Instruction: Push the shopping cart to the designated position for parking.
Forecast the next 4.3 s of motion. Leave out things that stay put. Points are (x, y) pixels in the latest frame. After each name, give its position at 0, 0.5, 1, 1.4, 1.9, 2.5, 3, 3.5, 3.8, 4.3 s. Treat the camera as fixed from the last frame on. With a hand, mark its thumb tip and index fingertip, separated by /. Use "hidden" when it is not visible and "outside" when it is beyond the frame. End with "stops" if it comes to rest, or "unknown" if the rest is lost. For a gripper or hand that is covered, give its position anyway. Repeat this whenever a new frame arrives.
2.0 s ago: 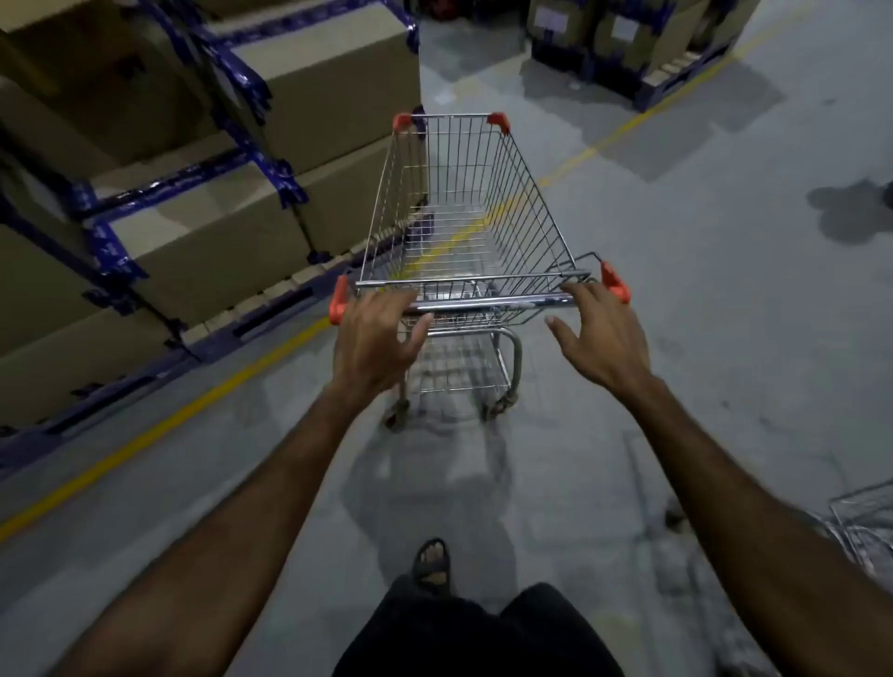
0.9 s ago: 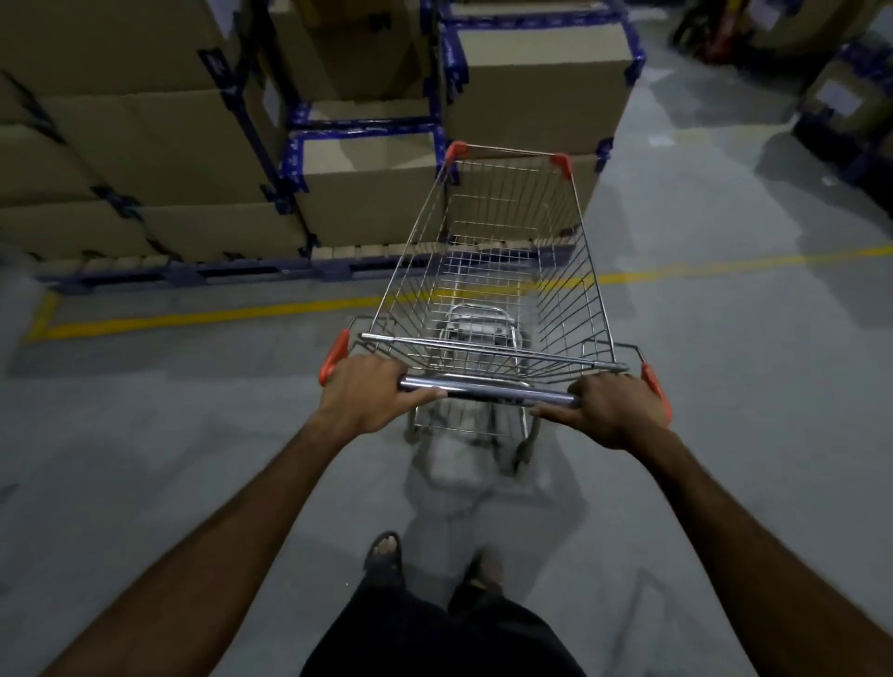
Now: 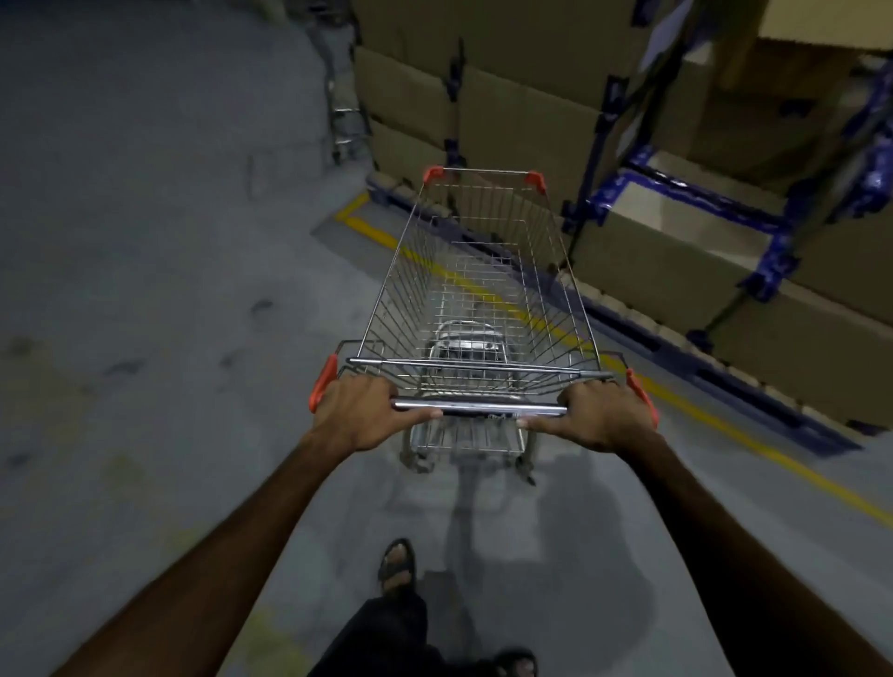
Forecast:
wire shopping cart with two red front corners: (474, 310) (323, 231) (270, 169) (263, 115) (238, 77) (202, 33) (189, 0) outside outside outside
left hand: (439, 407)/(378, 420) (313, 313)/(272, 341) (279, 236)/(241, 263) (270, 177)/(235, 204) (251, 124)/(226, 155) (216, 67)/(192, 90) (198, 33)/(181, 58) (180, 5)/(163, 33) outside/(154, 14) outside
right hand: (519, 418)/(578, 430) (379, 302)/(437, 311) (330, 222)/(382, 233) (314, 166)/(361, 172) (288, 114)/(328, 120) (249, 64)/(291, 79) (227, 31)/(261, 40) (208, 5)/(226, 3) outside outside

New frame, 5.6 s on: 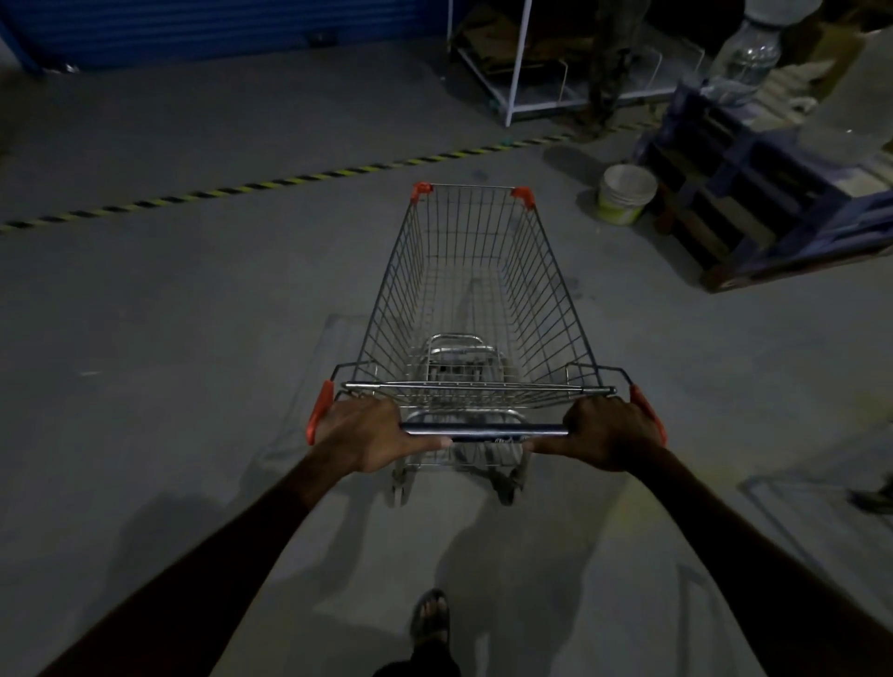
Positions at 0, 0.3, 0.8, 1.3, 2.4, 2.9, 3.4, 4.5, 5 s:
wire shopping cart with two red front corners: (467, 321) (478, 228) (500, 127) (499, 69) outside outside outside outside outside
left hand: (454, 435)/(384, 446) (470, 312)/(416, 328) (488, 183)/(443, 207) (490, 113)/(452, 137) (480, 12)/(457, 37) outside/(454, 12) outside outside outside
right hand: (524, 437)/(577, 448) (527, 318)/(570, 336) (530, 189)/(557, 209) (525, 117)/(553, 141) (507, 13)/(524, 38) outside/(517, 8) outside outside outside

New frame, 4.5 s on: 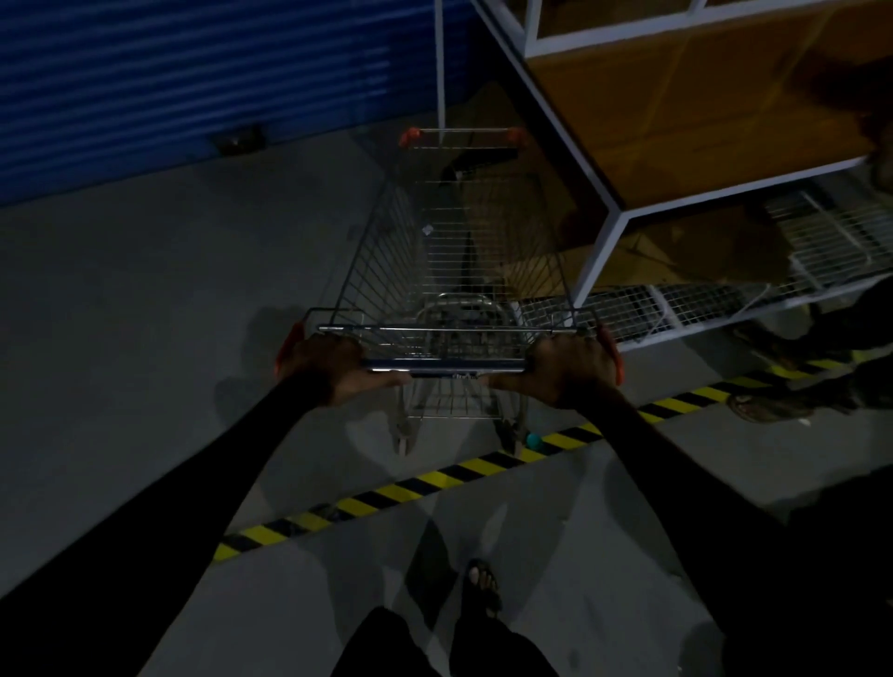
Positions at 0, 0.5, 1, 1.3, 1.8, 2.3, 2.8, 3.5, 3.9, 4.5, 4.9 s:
wire shopping cart with two red front corners: (458, 265) (441, 266) (477, 277) (477, 277) (477, 277) hidden hidden hidden hidden hidden hidden
left hand: (412, 373)/(359, 384) (396, 372)/(372, 357) (438, 446)/(441, 427) (501, 610)/(517, 585) outside unknown
right hand: (489, 377)/(554, 383) (487, 373)/(522, 371) (574, 496)/(614, 478) outside outside unknown

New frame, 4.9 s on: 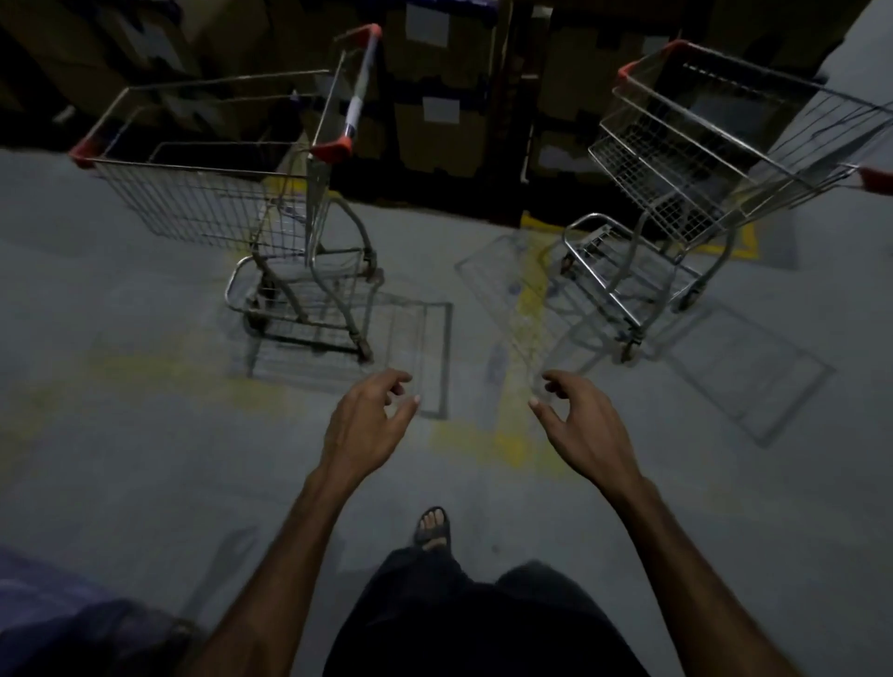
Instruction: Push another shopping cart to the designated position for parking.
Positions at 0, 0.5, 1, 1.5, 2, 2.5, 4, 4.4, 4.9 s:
wire shopping cart with one red front corner and taped handle: (258, 188) (258, 188) (258, 188) (258, 188) (277, 68) (285, 45) (371, 121) (393, 161) (452, 205)
left hand: (415, 393)/(407, 378) (443, 272)/(435, 262) (466, 169)/(458, 162) (410, 95)/(400, 90) (361, 96)/(351, 112) (364, 87)/(363, 108) (440, 124)/(456, 161) (450, 153)/(483, 174) (482, 184)/(533, 205)
right hand: (532, 396)/(544, 373) (535, 269)/(545, 257) (527, 156)/(531, 150) (455, 89)/(456, 88) (368, 67)/(356, 61) (371, 59)/(370, 73) (427, 110)/(407, 108) (420, 122)/(387, 140) (434, 155)/(391, 180)

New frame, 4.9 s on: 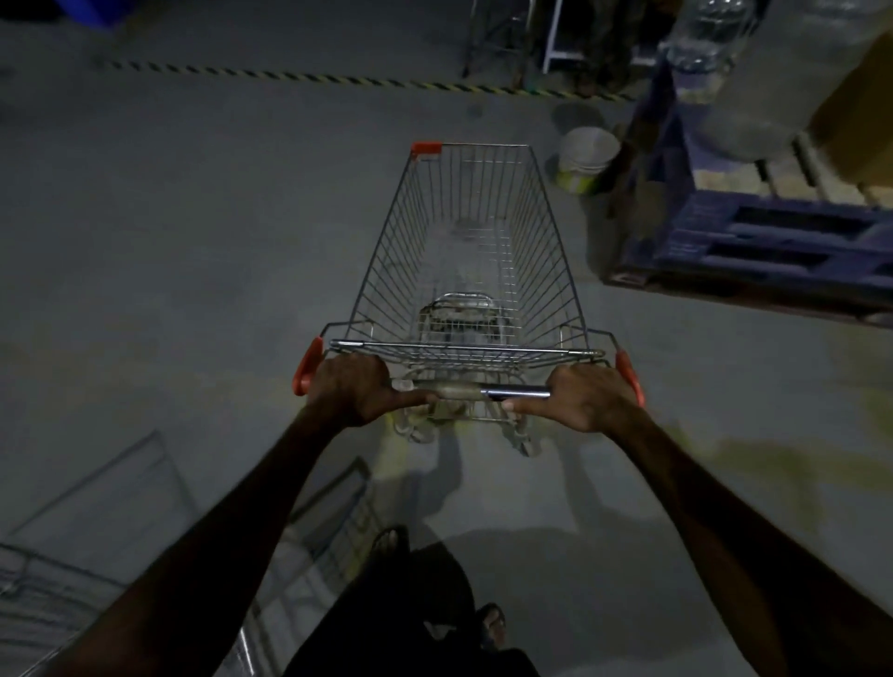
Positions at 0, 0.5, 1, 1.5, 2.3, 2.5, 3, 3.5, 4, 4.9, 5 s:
wire shopping cart with one red front corner and taped handle: (467, 279) (419, 212) (412, 148) (418, 82) (413, 2) outside outside outside outside outside outside
left hand: (433, 397)/(366, 399) (391, 291)/(337, 303) (385, 196)/(340, 213) (393, 115)/(354, 133) (397, 17)/(366, 31) (394, 1)/(367, 22) outside outside outside outside outside
right hand: (504, 396)/(561, 417) (446, 278)/(502, 303) (429, 187)/(478, 214) (429, 101)/(470, 132) (428, 9)/(463, 31) outside/(457, 20) outside outside outside outside outside

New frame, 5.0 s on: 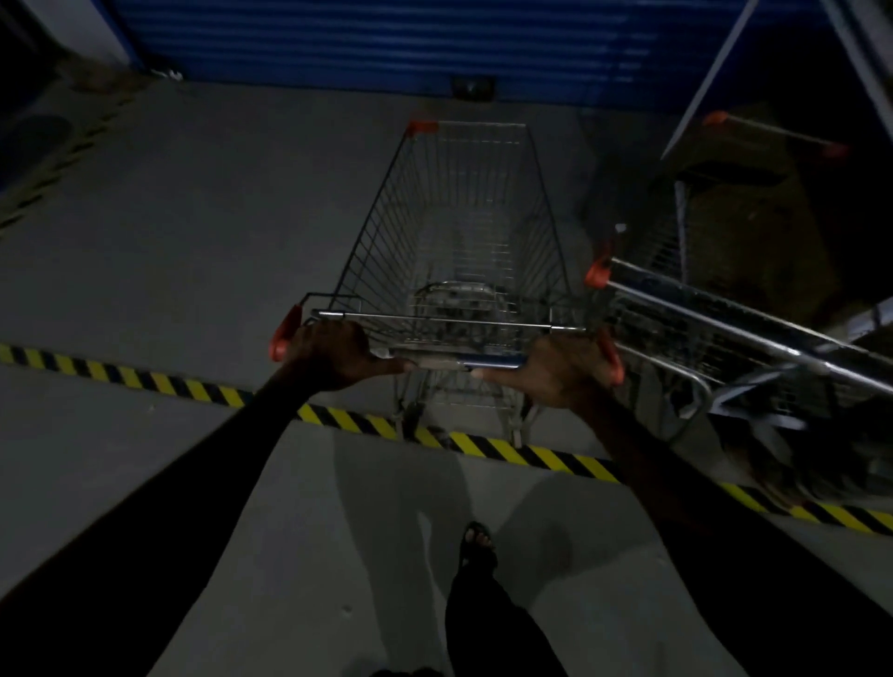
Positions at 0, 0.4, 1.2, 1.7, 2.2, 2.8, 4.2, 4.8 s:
wire shopping cart with one red front corner and taped handle: (458, 254) (451, 211) (450, 243) (450, 243) (450, 243) hidden hidden hidden
left hand: (411, 367)/(342, 367) (406, 310)/(342, 322) (342, 328)/(328, 305) (218, 460)/(188, 449) outside outside unknown
right hand: (477, 370)/(543, 382) (467, 319)/(529, 329) (451, 306)/(458, 301) (311, 384)/(316, 370) (129, 574)/(129, 542) outside unknown

